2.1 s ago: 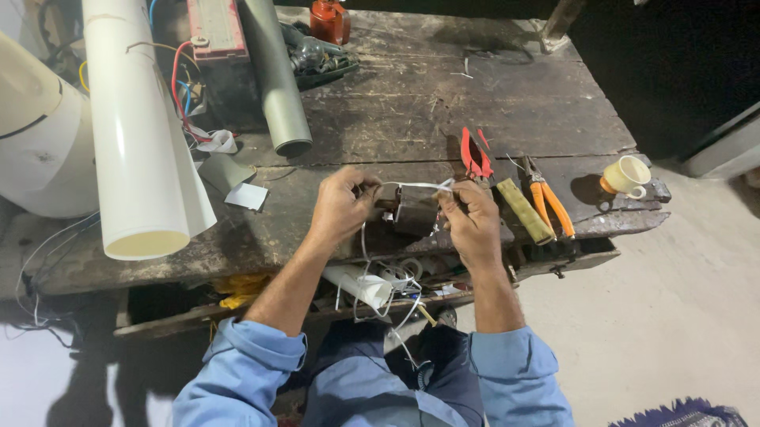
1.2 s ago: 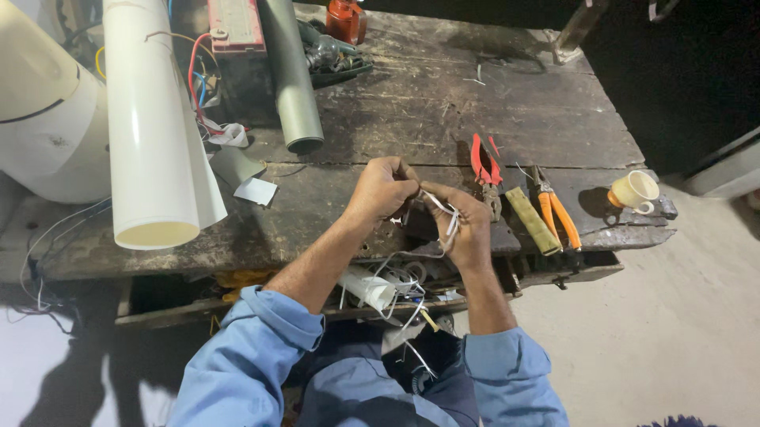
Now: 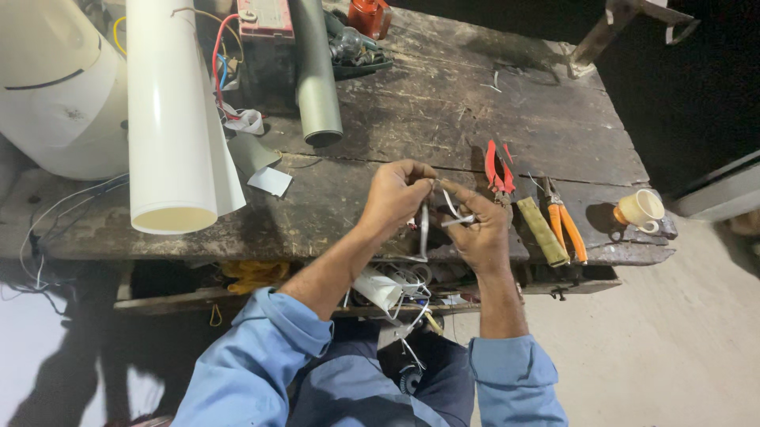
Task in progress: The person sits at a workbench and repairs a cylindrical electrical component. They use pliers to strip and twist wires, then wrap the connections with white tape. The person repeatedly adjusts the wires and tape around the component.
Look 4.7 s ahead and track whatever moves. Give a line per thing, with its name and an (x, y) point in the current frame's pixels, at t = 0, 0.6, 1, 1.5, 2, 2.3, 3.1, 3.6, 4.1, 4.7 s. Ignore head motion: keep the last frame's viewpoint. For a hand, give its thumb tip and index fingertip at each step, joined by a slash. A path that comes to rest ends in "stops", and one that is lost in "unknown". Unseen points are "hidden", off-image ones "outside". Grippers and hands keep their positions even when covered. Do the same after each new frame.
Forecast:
white binding tape strip: (449, 206) (468, 216) (468, 217) (471, 215) (459, 190) (454, 192) (461, 205) (449, 207) stops
left hand: (433, 178)/(437, 174) (427, 193)/(431, 193) (421, 211)/(439, 178) (434, 197)/(432, 188) (439, 197)/(434, 187) (434, 200)/(430, 191) (437, 206)/(431, 200) (420, 199)/(431, 176) (426, 198)/(431, 177) (401, 209)/(401, 201)
right hand: (436, 219)/(443, 183) (450, 203)/(454, 193) (446, 206)/(448, 198) (449, 198)/(448, 191) (450, 193)/(447, 186) (441, 194)/(443, 181) (436, 190)/(433, 189) (431, 191)/(430, 190) stops

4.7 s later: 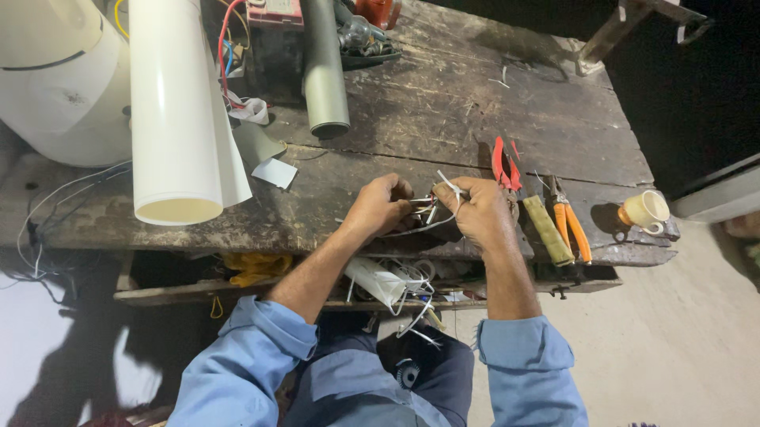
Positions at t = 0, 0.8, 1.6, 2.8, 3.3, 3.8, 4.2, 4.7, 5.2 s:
white binding tape strip: (452, 202) (451, 202) (455, 203) (473, 200) (486, 201) (483, 195) (472, 189) (481, 192) (470, 202)
left hand: (407, 205)/(407, 196) (419, 211)/(419, 201) (408, 194)/(406, 177) (428, 210)/(434, 199) (434, 193)/(445, 181) (453, 196)/(456, 189) (454, 198)/(453, 198) (468, 194)/(480, 188) (462, 197)/(472, 187)
right hand: (436, 189)/(436, 191) (434, 191)/(437, 187) (439, 185)/(438, 191) (480, 180)/(460, 187) (470, 182)/(456, 178) (481, 181)/(471, 169) (469, 177)/(465, 167) (481, 185)/(482, 166) (476, 229)/(482, 213)

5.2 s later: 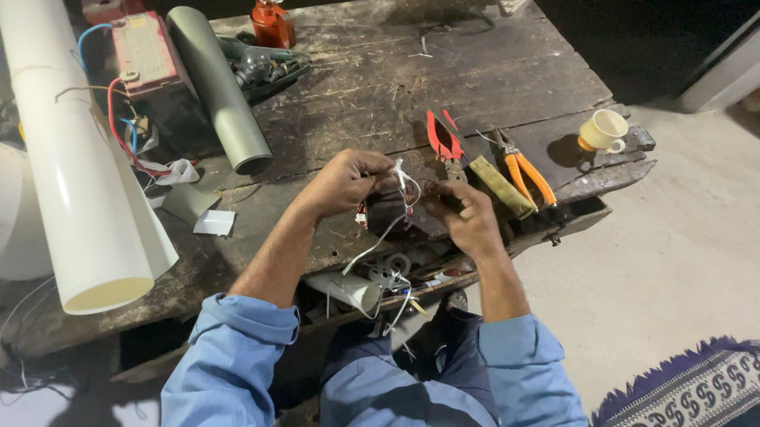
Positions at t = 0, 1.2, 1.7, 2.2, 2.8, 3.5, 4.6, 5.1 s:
white binding tape strip: (404, 186) (406, 179) (411, 179) (414, 178) (409, 182) (398, 191) (382, 192) (384, 190)
left hand: (393, 184)/(402, 171) (395, 171)/(400, 166) (403, 172)/(405, 163) (405, 173)/(405, 165) (393, 180)/(398, 173) (353, 164)/(364, 153) (383, 224)/(334, 194) (382, 222)/(329, 193)
right hand: (428, 208)/(428, 190) (422, 203)/(432, 180) (428, 198)/(430, 185) (435, 190)/(443, 178) (388, 190)/(389, 175) (397, 184)/(392, 182) (397, 183)/(394, 188) (400, 181)/(400, 189)

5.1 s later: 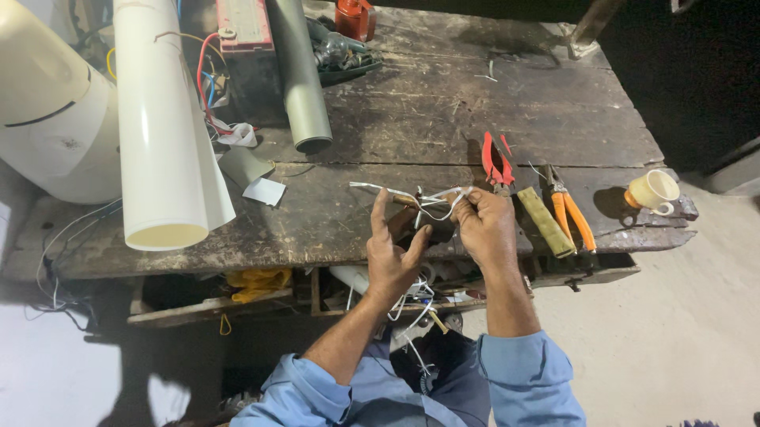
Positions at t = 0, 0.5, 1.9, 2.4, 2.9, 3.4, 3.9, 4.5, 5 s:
white binding tape strip: (435, 199) (439, 196) (445, 185) (445, 189) (468, 194) (472, 191) (465, 225) (469, 200) (480, 198)
left hand: (427, 230)/(382, 190) (418, 217)/(405, 190) (435, 188)/(442, 186) (432, 193)/(450, 183) (425, 179)/(454, 170) (454, 182)/(459, 174) (469, 202)/(472, 197) (462, 184)/(468, 178) (468, 185)/(478, 177)
right hand: (453, 195)/(450, 202) (448, 191)/(445, 200) (474, 192)/(463, 182) (475, 178)/(464, 182) (526, 145)/(507, 154) (521, 134)/(499, 142) (497, 146)/(477, 151) (459, 211)/(458, 200) (457, 206)/(461, 194)

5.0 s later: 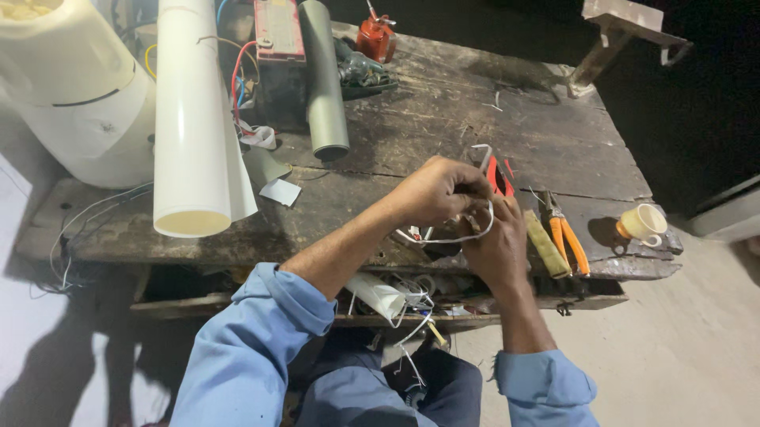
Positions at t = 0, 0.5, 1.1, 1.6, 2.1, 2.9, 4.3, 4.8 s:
white binding tape strip: (487, 215) (492, 211) (490, 218) (488, 219) (492, 219) (491, 214) (471, 204) (480, 198)
left hand: (477, 202)/(487, 195) (473, 194)/(479, 180) (430, 226)/(470, 190) (438, 212)/(465, 183) (431, 210)/(473, 172) (466, 215)/(478, 207) (455, 197)/(464, 203) (478, 192)/(479, 192)
right hand: (463, 222)/(468, 210) (469, 211)/(462, 211) (467, 208)/(460, 209) (465, 206)/(459, 208) (470, 207)/(462, 208) (483, 197)/(474, 192) (478, 224)/(481, 181) (494, 206)/(483, 208)

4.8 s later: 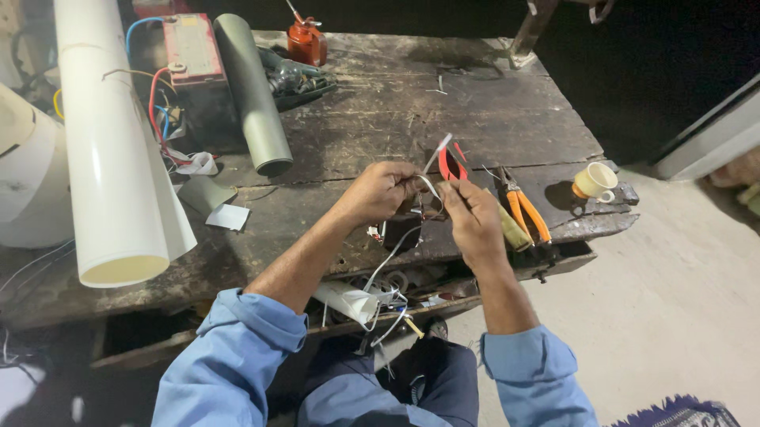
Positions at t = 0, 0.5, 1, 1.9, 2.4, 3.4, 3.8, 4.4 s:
white binding tape strip: (430, 186) (439, 179) (423, 193) (424, 210) (425, 195) (422, 209) (418, 211) (415, 212)
left hand: (426, 181)/(428, 181) (427, 190)/(426, 196) (421, 179)/(420, 188) (405, 215)/(425, 201) (416, 181)/(417, 184) (406, 195)/(403, 210) (399, 211)/(398, 223) (392, 210)/(389, 225)
right hand: (445, 193)/(436, 196) (457, 180)/(448, 185) (460, 181)/(455, 189) (431, 195)/(430, 189) (438, 186)/(441, 176) (452, 145)/(451, 165) (443, 148)/(443, 165) (444, 156)/(443, 173)

